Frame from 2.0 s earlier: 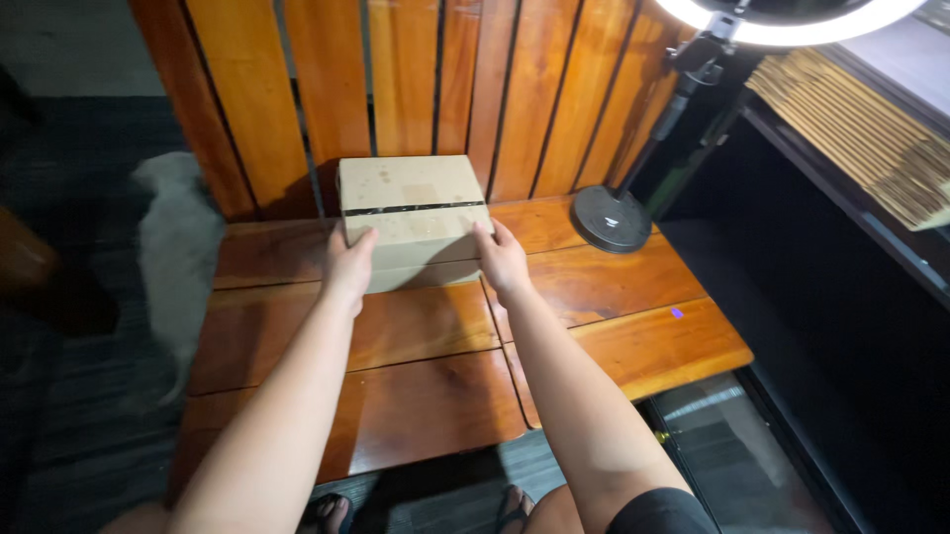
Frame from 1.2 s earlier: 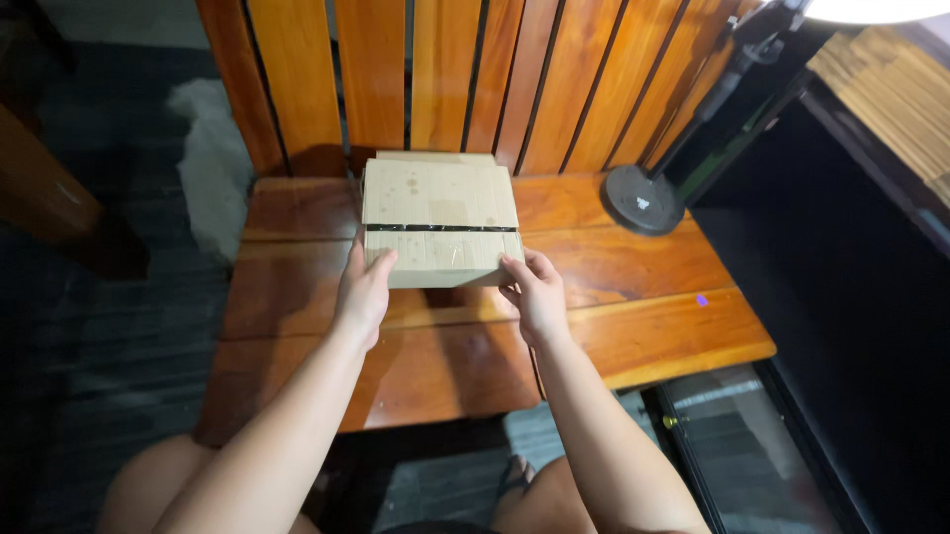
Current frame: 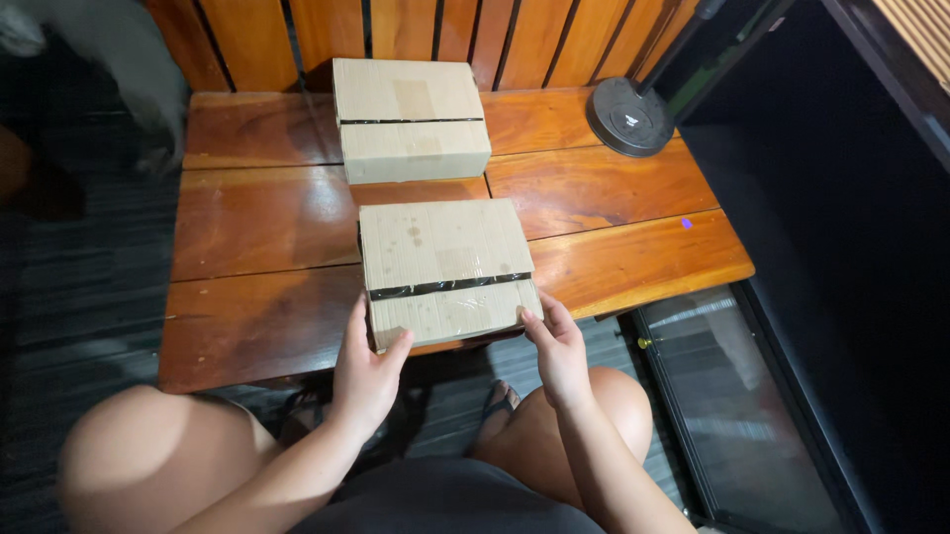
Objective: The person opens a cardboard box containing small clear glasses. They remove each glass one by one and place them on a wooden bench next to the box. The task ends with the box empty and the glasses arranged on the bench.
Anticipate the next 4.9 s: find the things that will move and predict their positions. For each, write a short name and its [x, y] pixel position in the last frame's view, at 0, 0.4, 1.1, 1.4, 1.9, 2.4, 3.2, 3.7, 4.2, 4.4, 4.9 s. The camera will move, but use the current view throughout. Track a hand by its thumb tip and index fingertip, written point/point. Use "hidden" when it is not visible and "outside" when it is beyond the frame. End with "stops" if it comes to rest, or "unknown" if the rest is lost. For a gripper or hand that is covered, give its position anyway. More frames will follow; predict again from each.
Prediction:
cardboard box with dividers: [448, 273] [449, 274] [449, 277] [449, 286] [447, 284] [446, 286] stops
left hand: [414, 328]/[366, 287] [378, 296]/[382, 284] [383, 213]/[380, 197] [390, 227]/[384, 207] [395, 216]/[374, 201] [374, 189]/[365, 192] [374, 380]/[370, 342] [369, 368]/[378, 341] [374, 401]/[380, 402] [364, 408]/[374, 401] [394, 387]/[382, 386]
right hand: [521, 309]/[526, 287] [524, 313]/[529, 291] [527, 312]/[528, 292] [531, 322]/[532, 301] [530, 322]/[534, 301] [533, 324]/[545, 298] [532, 319]/[536, 298] [552, 299]/[542, 295] [572, 326]/[550, 306] [563, 363]/[571, 356] [522, 377]/[536, 363]

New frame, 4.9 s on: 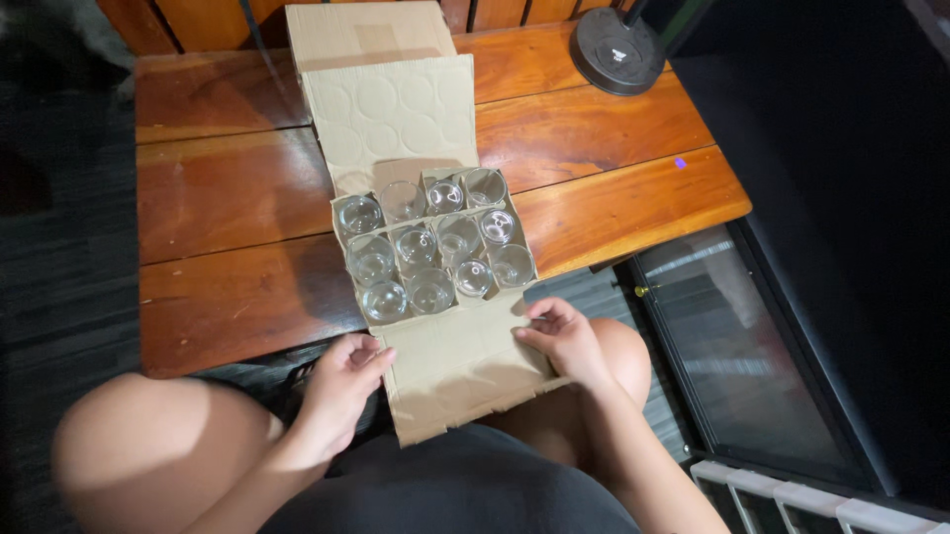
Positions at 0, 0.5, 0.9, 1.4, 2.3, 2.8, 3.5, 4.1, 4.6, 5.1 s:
cardboard box with dividers: [433, 252] [434, 252] [433, 248] [429, 232] stops
small clear shot glass: [512, 266] [512, 266] [512, 266] [512, 266] [509, 264] [510, 266] [537, 243] [657, 168] [705, 116] [693, 95]
left hand: [391, 352]/[378, 352] [381, 339]/[366, 345] [380, 335]/[365, 339] [386, 364]/[371, 367] [490, 282]/[484, 258] [501, 287]/[488, 255] [539, 264]/[526, 220] [658, 181]/[638, 150] [703, 138]/[688, 112] [676, 134]/[673, 101]
right hand: [520, 333]/[533, 318] [511, 310]/[516, 300] [509, 306]/[514, 297] [560, 280]/[560, 266] [525, 291]/[525, 248] [522, 293]/[521, 250] [539, 270]/[544, 221] [637, 200]/[680, 147] [689, 134]/[723, 108] [674, 106]/[709, 89]

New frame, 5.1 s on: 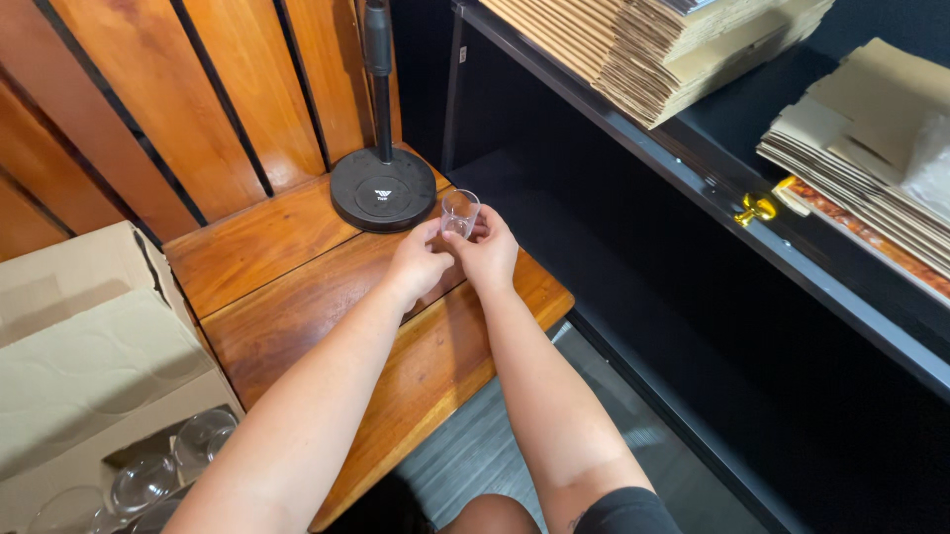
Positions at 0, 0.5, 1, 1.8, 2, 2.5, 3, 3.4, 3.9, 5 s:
left hand: [458, 257]/[447, 222] [461, 262]/[447, 220] [453, 264]/[437, 226] outside/[135, 508] outside outside outside outside outside outside
right hand: [440, 234]/[470, 206] [442, 231]/[470, 203] [455, 243]/[494, 210] [370, 377]/[375, 351] [304, 455]/[306, 420] outside outside outside outside outside

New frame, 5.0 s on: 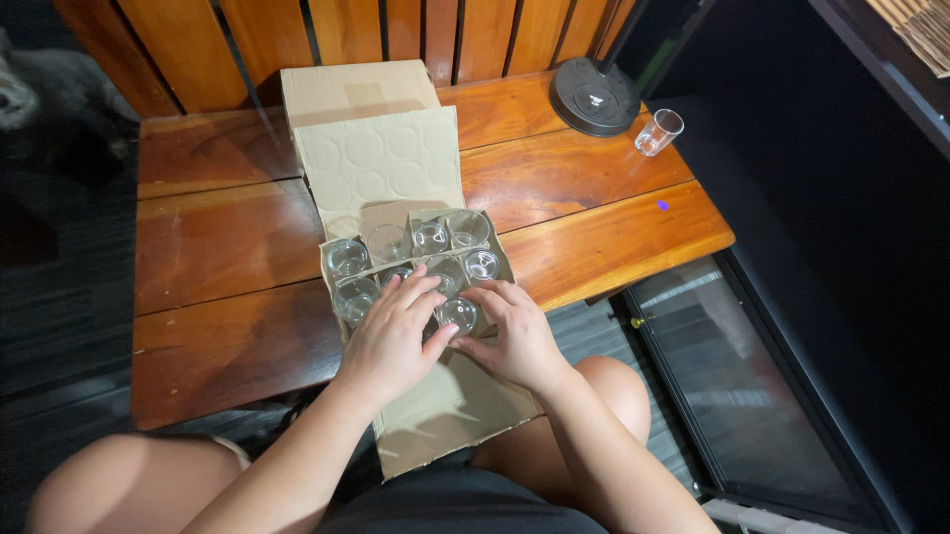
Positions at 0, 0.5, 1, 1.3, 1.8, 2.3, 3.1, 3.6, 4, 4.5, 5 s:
small clear shot glass: [456, 316] [457, 316] [457, 315] [458, 317] [458, 313] [481, 304] [598, 251] [631, 199] [638, 163] [633, 142] [634, 132]
left hand: [457, 328]/[442, 303] [455, 328]/[442, 301] [455, 328]/[441, 304] [456, 329]/[439, 304] [457, 326]/[444, 297] [463, 311]/[462, 288] [585, 238]/[572, 262] [629, 219]/[598, 180] [628, 187]/[618, 150] [627, 169]/[617, 143] [646, 164]/[621, 136]
right hand: [456, 343]/[462, 294] [455, 343]/[462, 295] [446, 346]/[462, 296] [446, 343]/[464, 296] [452, 342]/[467, 290] [463, 332]/[483, 280] [572, 275]/[620, 235] [607, 221]/[651, 194] [622, 183]/[658, 159] [618, 155]/[650, 138] [612, 147]/[644, 133]

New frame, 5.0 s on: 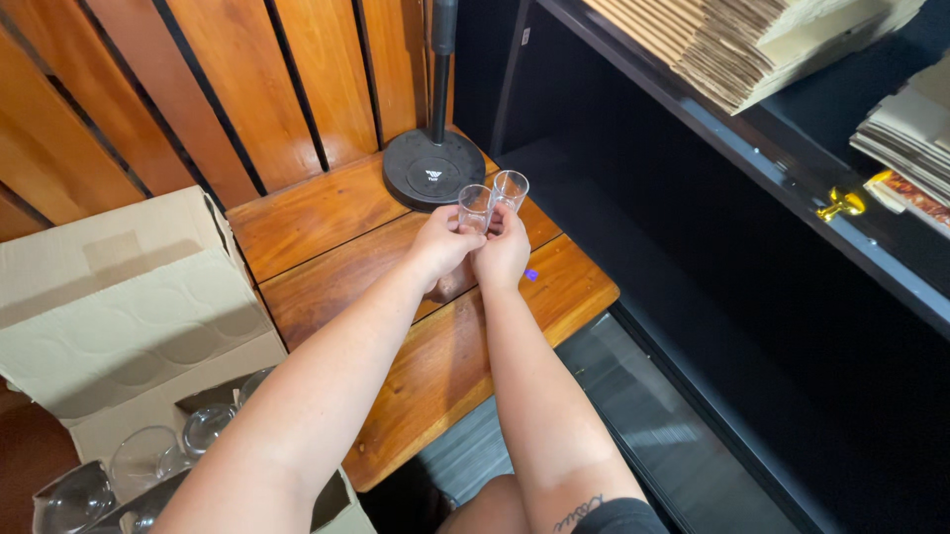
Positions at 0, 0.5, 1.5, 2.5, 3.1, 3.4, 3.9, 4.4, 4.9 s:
left hand: [498, 240]/[470, 210] [497, 239]/[468, 209] [163, 508]/[166, 462] outside outside outside outside outside outside
right hand: [459, 227]/[491, 204] [462, 227]/[492, 208] [381, 353]/[392, 333] outside outside outside outside outside outside

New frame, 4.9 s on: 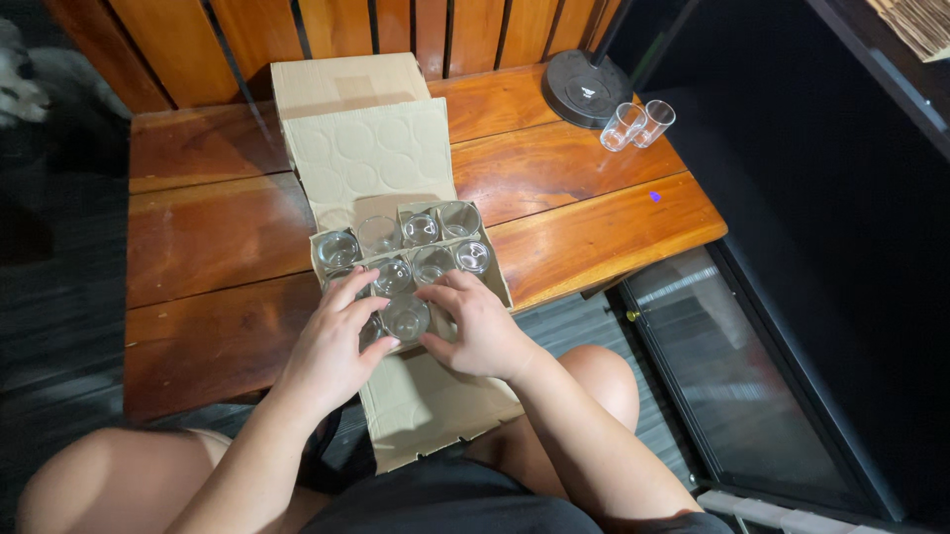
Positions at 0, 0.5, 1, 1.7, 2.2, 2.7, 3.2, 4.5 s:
small clear shot glass: [405, 317] [406, 315] [419, 292] [552, 207] [594, 161] [594, 134] stops
left hand: [392, 342]/[386, 306] [397, 340]/[389, 301] [411, 318]/[399, 271] [549, 230]/[543, 183] [602, 189]/[586, 143] [610, 161]/[584, 132] [608, 154]/[581, 129] [455, 194]/[450, 163]
right hand: [424, 340]/[421, 298] [420, 338]/[422, 295] [428, 315]/[425, 266] [528, 239]/[575, 184] [577, 179]/[616, 153] [582, 149]/[621, 128] [593, 147]/[610, 129] [573, 197]/[584, 199]

